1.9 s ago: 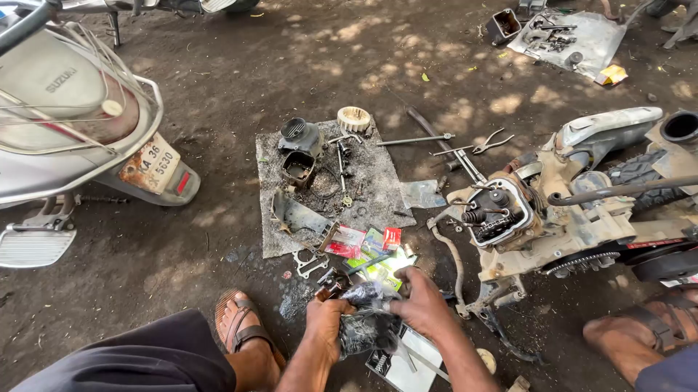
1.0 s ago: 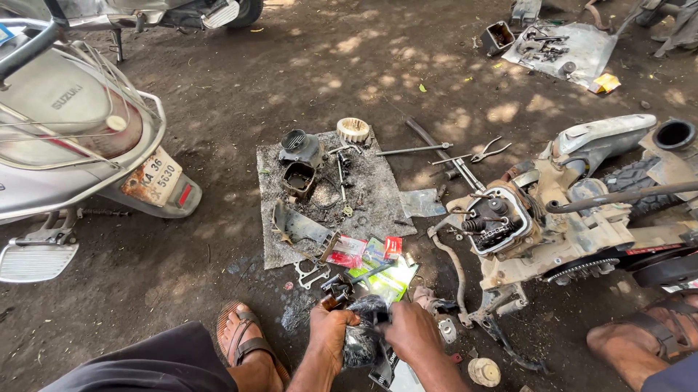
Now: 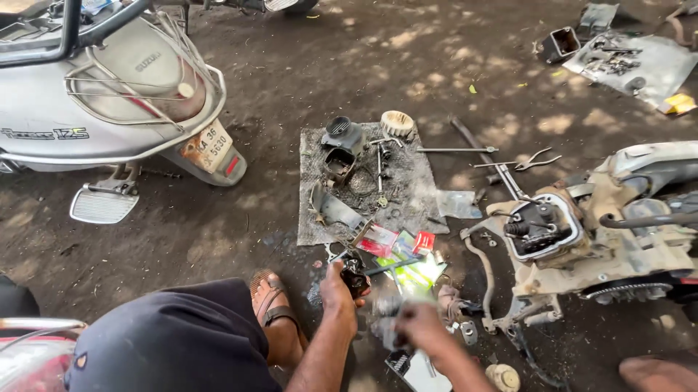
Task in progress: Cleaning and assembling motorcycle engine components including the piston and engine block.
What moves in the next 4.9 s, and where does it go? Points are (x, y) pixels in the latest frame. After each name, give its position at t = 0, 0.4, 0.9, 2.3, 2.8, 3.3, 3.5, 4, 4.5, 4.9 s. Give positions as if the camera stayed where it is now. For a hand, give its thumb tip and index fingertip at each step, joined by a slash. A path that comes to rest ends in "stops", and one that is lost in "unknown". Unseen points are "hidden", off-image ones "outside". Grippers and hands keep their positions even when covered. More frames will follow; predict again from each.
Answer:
dark metal rocker arm holder: (353, 280) (356, 279) (369, 273) (377, 281) (413, 303) (414, 292) (428, 303) (402, 274) (406, 263) (411, 263)
crumpled oily plastic bag: (387, 326) (383, 323) (376, 317) stops
white and navy cloth rag: hidden (394, 337) (428, 308) (418, 301) (446, 322) (447, 297) (446, 304) (423, 311) (474, 287) (433, 291)
left hand: (337, 260)/(353, 267) (342, 265)/(349, 266) (351, 262)/(370, 262) (368, 255)/(383, 261) (408, 274)/(417, 288) (402, 263)/(413, 268) (418, 281)/(414, 283) (375, 253)/(397, 264) (393, 248)/(397, 250) (413, 260)/(406, 256)
right hand: (396, 325)/(395, 326) (393, 318)/(398, 318) (437, 286)/(438, 287) (408, 320)/(415, 297) (437, 343)/(433, 325) (451, 298)/(443, 286) (438, 276)/(440, 272) (423, 342)/(413, 326) (482, 284)/(480, 280) (434, 308)/(429, 281)

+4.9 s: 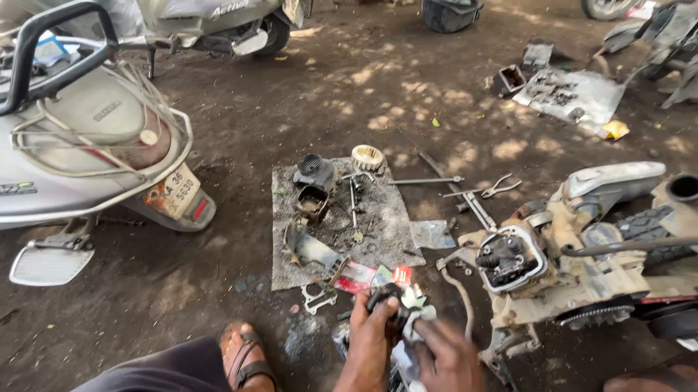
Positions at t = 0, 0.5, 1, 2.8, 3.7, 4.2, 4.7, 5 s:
dark metal rocker arm holder: (390, 305) (393, 307) (404, 328) (421, 347) (434, 367) (439, 345) (459, 351) (456, 357)
white and navy cloth rag: (416, 332) (439, 311) (424, 364) hidden (484, 329) (469, 332) (478, 316) (458, 338)
left hand: (393, 302)/(386, 297) (375, 295)/(385, 275) (388, 297)/(407, 299) (378, 295)/(422, 307) (424, 326)/(431, 286) (462, 381)/(429, 276) (476, 361)/(427, 290) (487, 378)/(426, 286)
right hand: (418, 350)/(411, 321) (441, 338)/(433, 299) (431, 368)/(418, 339) unknown

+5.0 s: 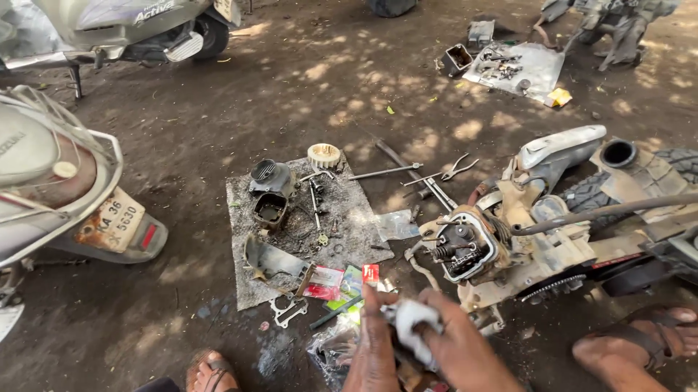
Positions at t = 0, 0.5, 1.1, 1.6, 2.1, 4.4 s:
dark metal rocker arm holder: (405, 351) (347, 333) (349, 329) (338, 324) (358, 328) (334, 311)
white and navy cloth rag: (416, 326) (417, 344) (359, 284) (404, 356) (375, 332) (397, 326)
left hand: (438, 365)/(367, 283) (310, 299)/(352, 303) (319, 303)/(345, 307) (306, 304)/(328, 301) (322, 306)/(353, 306) (304, 299)/(322, 267)
right hand: (421, 332)/(418, 302) (436, 345)/(429, 326) (385, 341)/(379, 297) (418, 329)/(408, 338) (384, 381)/(376, 353) (419, 371)/(408, 356)

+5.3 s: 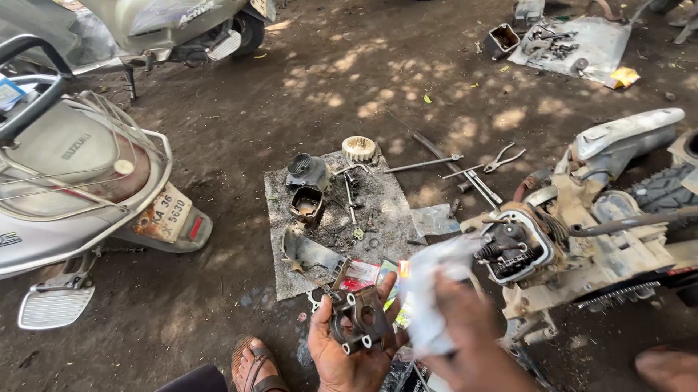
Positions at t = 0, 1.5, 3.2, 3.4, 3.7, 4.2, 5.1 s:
dark metal rocker arm holder: (354, 318) (355, 337) hidden (406, 314) stops
white and navy cloth rag: (434, 292) (450, 312) (438, 355) hidden hidden hidden (448, 377)
small red Hero parts box: (405, 267) (405, 267) (405, 267) (411, 254) (431, 292) (423, 316) (405, 366)
left hand: (319, 294)/(377, 272) (327, 324)/(343, 320) (406, 291)/(403, 262) (411, 262)/(408, 250) (429, 301)/(418, 279) (412, 333)/(409, 299) (404, 380)/(401, 344)
right hand: (419, 347)/(439, 280) (452, 296)/(450, 305) (441, 345)/(438, 341) unknown

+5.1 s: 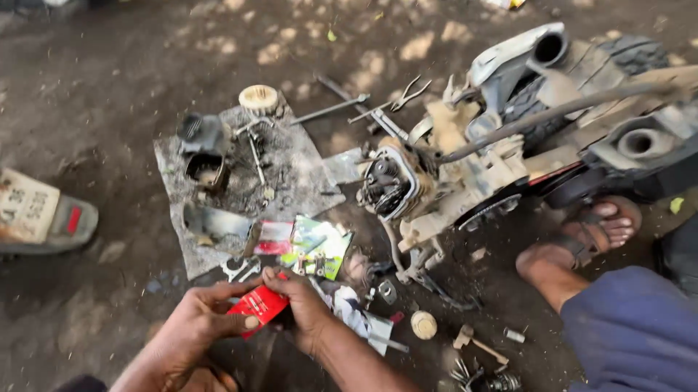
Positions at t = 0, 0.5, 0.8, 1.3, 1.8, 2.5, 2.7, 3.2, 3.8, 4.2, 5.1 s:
small red Hero parts box: (258, 308) (262, 299) (253, 292) (242, 342) (271, 339) (274, 351) (273, 352) (243, 334) (265, 345) (257, 341) (237, 348)
thin steel hacksaw blade: (385, 341) (385, 341) (385, 341) hidden hidden (349, 338) (350, 339) (347, 338) (323, 340) (327, 355) hidden
left hand: (257, 321)/(262, 289) (249, 292)/(260, 283) (271, 303)/(239, 277) (262, 366)/(226, 314) (281, 353)/(253, 318) (284, 365)/(266, 320) (284, 359)/(268, 320) (259, 349)/(246, 304) (284, 363)/(272, 319) (272, 357)/(274, 320) (279, 360)/(262, 318)
right hand: (267, 270)/(263, 282) (274, 265)/(260, 288) (308, 269)/(299, 284) (370, 336)/(375, 325) (392, 340)/(397, 328) (376, 353)/(357, 323) (372, 358)/(357, 326) (360, 364)/(350, 332) (336, 364)/(327, 328) (340, 373)/(325, 352) (357, 329)/(356, 310)

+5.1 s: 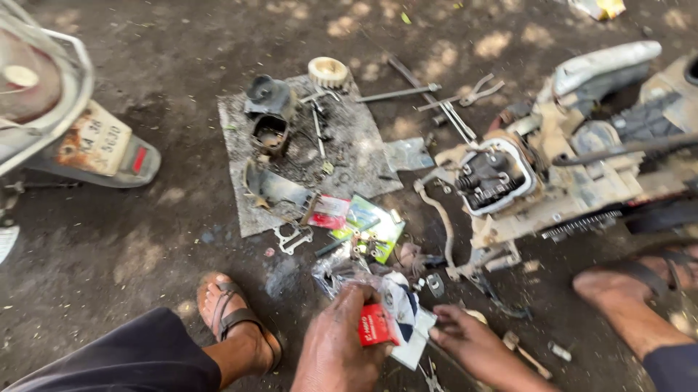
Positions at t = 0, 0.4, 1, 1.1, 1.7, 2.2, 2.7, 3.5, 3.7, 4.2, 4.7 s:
small red Hero parts box: (375, 324) (365, 312) (393, 282) (399, 277) (431, 267) (429, 361) stops
steel camshaft: hidden hidden hidden hidden (341, 304) (361, 294) (394, 278) (390, 284) (394, 280) (408, 264) (424, 245)
left hand: (388, 344)/(374, 299) (386, 329)/(351, 297) unknown
right hand: (435, 328)/(432, 309) (386, 264)/(362, 280) (387, 268)/(385, 262) (409, 261)/(401, 261) (420, 250)/(435, 238) (387, 282)/(379, 284) (412, 284)/(410, 266) (415, 273)/(397, 262) (404, 287)/(386, 266) (440, 256)/(399, 243) (447, 238)/(419, 230)

